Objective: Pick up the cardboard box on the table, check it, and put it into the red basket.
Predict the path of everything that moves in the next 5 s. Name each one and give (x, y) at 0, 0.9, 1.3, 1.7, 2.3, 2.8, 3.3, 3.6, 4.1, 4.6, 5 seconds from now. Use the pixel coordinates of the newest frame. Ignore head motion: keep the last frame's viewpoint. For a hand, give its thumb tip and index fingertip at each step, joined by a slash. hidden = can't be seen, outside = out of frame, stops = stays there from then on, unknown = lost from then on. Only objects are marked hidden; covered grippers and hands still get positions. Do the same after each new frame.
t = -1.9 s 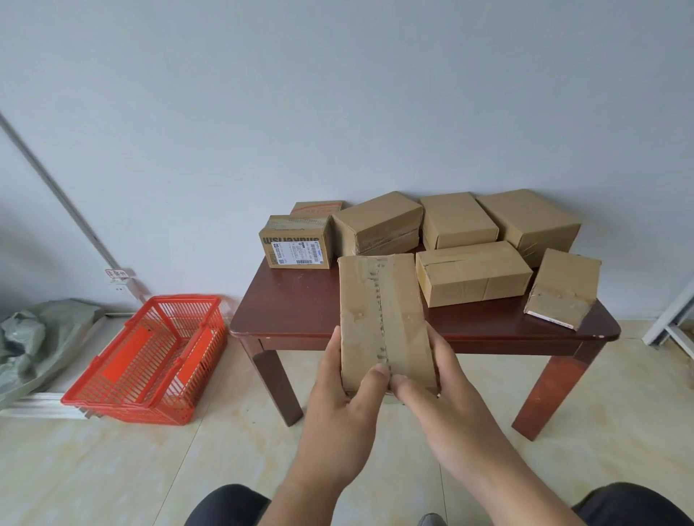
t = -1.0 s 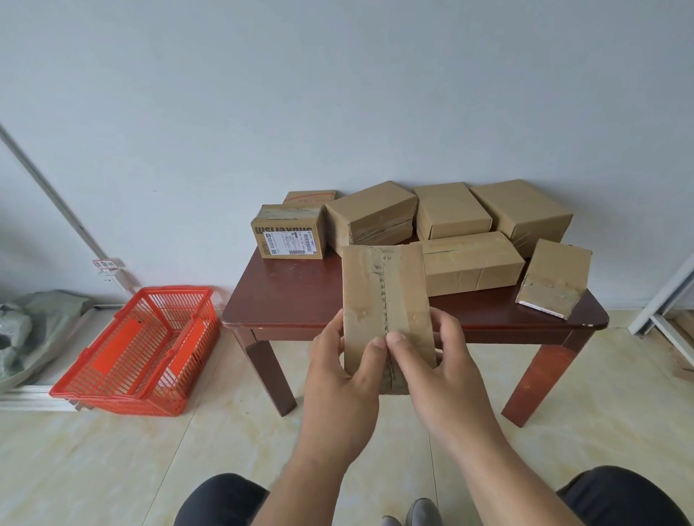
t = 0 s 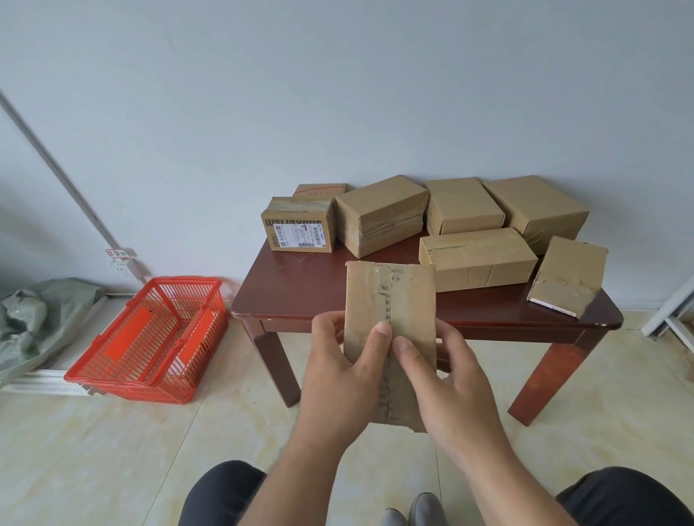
small taped cardboard box with label marked 8732: (390, 342) (395, 360) (394, 366) (397, 366) (394, 363) (388, 340) (385, 334) (386, 334) (381, 345) (390, 355) (399, 340)
left hand: (385, 321)/(361, 318) (386, 323)/(374, 300) (381, 319)/(367, 312) (388, 323)/(369, 318) (380, 318)/(370, 303) (373, 337)/(362, 312) (386, 316)/(356, 299) (381, 321)/(360, 294) (375, 328)/(353, 310) (384, 332)/(360, 308) (399, 327)/(378, 290)
right hand: (401, 335)/(411, 320) (401, 327)/(418, 328) (403, 328)/(409, 309) (405, 313)/(417, 316) (406, 320)/(413, 325) (399, 349)/(410, 327) (393, 338)/(417, 317) (394, 330)/(418, 291) (389, 340)/(412, 319) (397, 327)/(415, 312) (411, 306)/(431, 300)

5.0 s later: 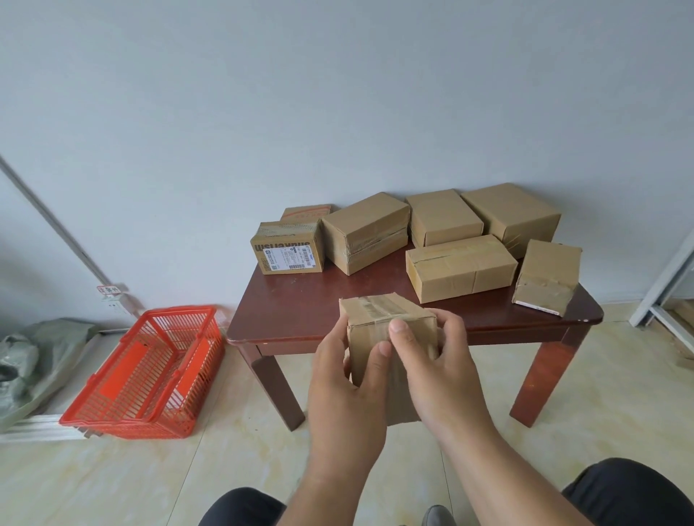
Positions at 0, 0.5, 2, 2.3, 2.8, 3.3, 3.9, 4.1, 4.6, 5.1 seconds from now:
small taped cardboard box with label marked 8732: (388, 352) (371, 325) (360, 299) (333, 319) (330, 347) (371, 347) (371, 330) (366, 318) (371, 306) (367, 313)
left hand: (386, 340)/(364, 306) (359, 318)/(336, 294) (356, 321)/(335, 288) (321, 309)/(310, 294) (319, 322)/(293, 313) (356, 300)/(350, 293) (363, 301)/(340, 289) (358, 301)/(338, 289) (366, 324)/(345, 304) (362, 314)/(352, 290)
right hand: (396, 319)/(415, 312) (377, 325)/(395, 294) (363, 299)/(367, 296) (336, 314)/(359, 292) (334, 319)/(363, 315) (372, 299)/(391, 277) (382, 289)/(404, 260) (373, 295)/(385, 271) (382, 314)/(397, 288) (372, 309)/(384, 279)

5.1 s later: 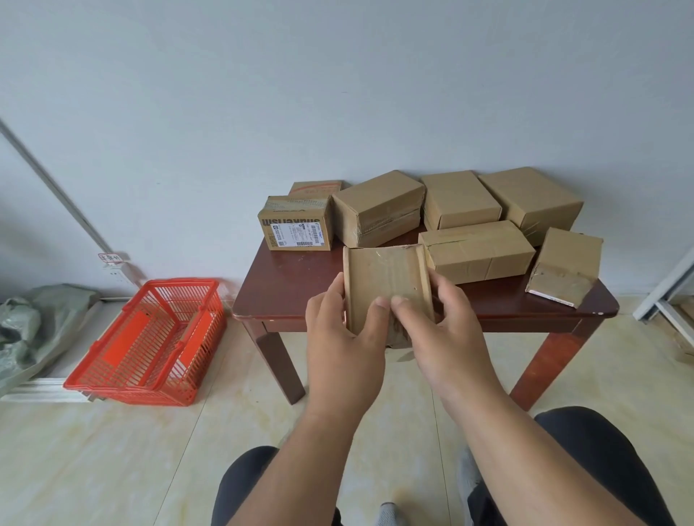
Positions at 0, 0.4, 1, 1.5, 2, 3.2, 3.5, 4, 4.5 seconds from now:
small taped cardboard box with label marked 8732: (388, 298) (381, 305) (381, 325) (381, 319) (377, 302) (369, 299) (376, 309) (382, 322) (381, 333)
left hand: (383, 299)/(374, 273) (373, 296)/(349, 281) (370, 283)/(353, 274) (383, 299)/(362, 272) (371, 320)/(348, 282) (365, 297)/(360, 284) (371, 312)/(351, 289) (374, 307)/(354, 288) (369, 300)/(358, 278)
right hand: (394, 294)/(407, 263) (391, 300)/(411, 273) (387, 291)/(407, 270) (399, 281)/(401, 275) (398, 316)/(406, 284) (379, 320)/(397, 288) (382, 298)/(395, 283) (388, 296)/(410, 292) (390, 296)/(401, 270)

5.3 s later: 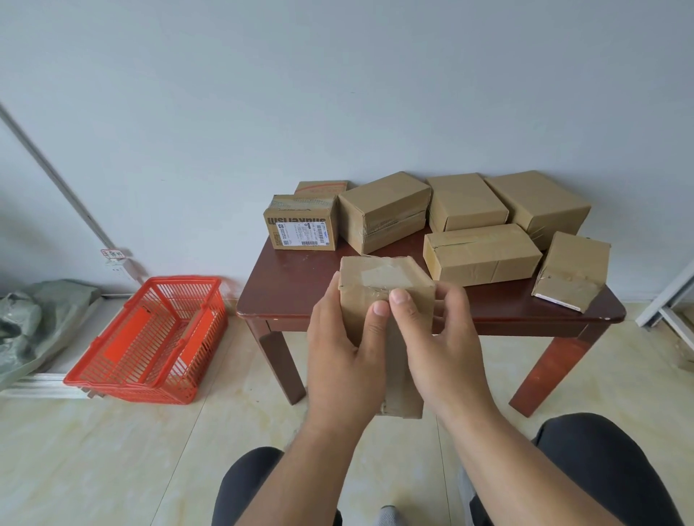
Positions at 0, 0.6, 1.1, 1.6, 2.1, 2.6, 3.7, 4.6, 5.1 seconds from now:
small taped cardboard box with label marked 8732: (387, 329) (386, 306) (376, 309) (372, 325) (382, 336) (382, 321) (335, 278) (185, 86) (39, 37)
left hand: (379, 297)/(353, 270) (382, 323)/(358, 292) (371, 290)/(355, 282) (367, 292)/(342, 294) (372, 309)/(353, 297) (374, 305)/(352, 291) (278, 313)/(297, 285) (133, 82)/(148, 69) outside
right hand: (397, 291)/(412, 288) (399, 312)/(411, 288) (385, 308)/(404, 281) (383, 306)/(406, 306) (396, 293)/(414, 296) (398, 291)/(409, 280) (388, 296)/(366, 259) (230, 88)/(209, 75) (77, 27)/(55, 25)

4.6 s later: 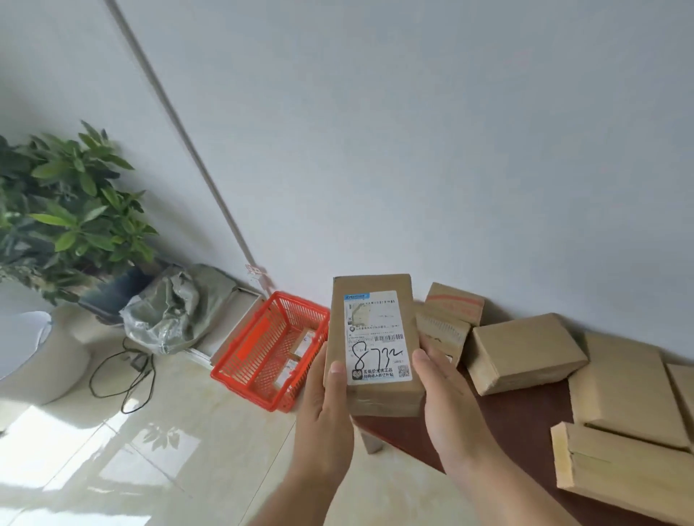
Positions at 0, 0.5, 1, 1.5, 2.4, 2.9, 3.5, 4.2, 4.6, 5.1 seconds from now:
small taped cardboard box with label marked 8732: (375, 342) (267, 275) (180, 253) (189, 233) (248, 287) (275, 321) (283, 330) stops
left hand: (336, 361)/(349, 337) (216, 278)/(228, 273) (138, 256)/(149, 251) (156, 234)/(164, 230) (228, 291)/(236, 284) (256, 327)/(262, 321) (265, 344)/(271, 333) (248, 280)/(250, 274) (213, 217)/(220, 210) (235, 197)/(250, 183)
right hand: (417, 352)/(398, 327) (296, 273)/(276, 256) (199, 257)/(190, 237) (207, 239)/(202, 222) (254, 301)/(255, 293) (281, 332)/(282, 329) (285, 344)/(292, 343) (258, 281)/(265, 285) (236, 221)/(260, 227) (255, 215)/(291, 221)

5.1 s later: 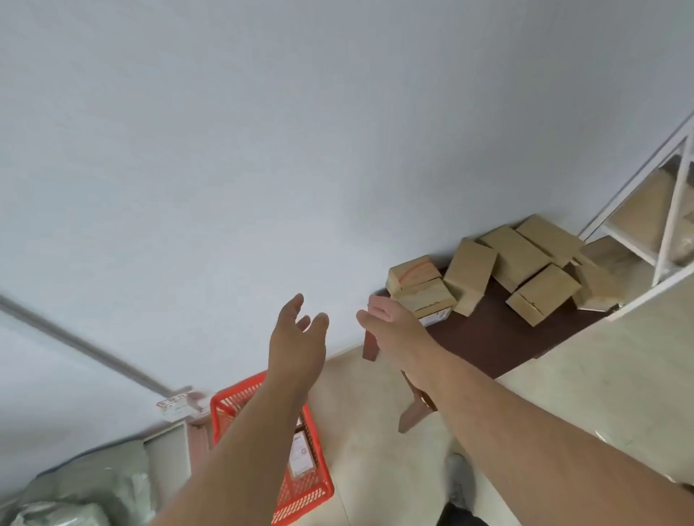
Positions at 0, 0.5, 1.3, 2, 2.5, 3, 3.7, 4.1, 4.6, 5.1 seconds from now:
long plain cardboard box with clear tape: (543, 294) (543, 294) (543, 294) (543, 294) (543, 294) (550, 319) (642, 411) (657, 403) (665, 408) (665, 409)
left hand: (319, 311)/(297, 288) (469, 284)/(452, 268) (492, 274)/(470, 262) (565, 288)/(540, 283) (542, 303)/(517, 303) (563, 329)/(536, 323) (678, 410)/(600, 393) outside/(691, 424) outside/(692, 434) outside/(688, 443)
right hand: (359, 311)/(368, 294) (517, 273)/(508, 264) (589, 266)/(580, 256) (610, 272)/(601, 271) (571, 280)/(570, 279) (585, 307)/(609, 315) outside/(677, 411) outside/(687, 391) outside outside

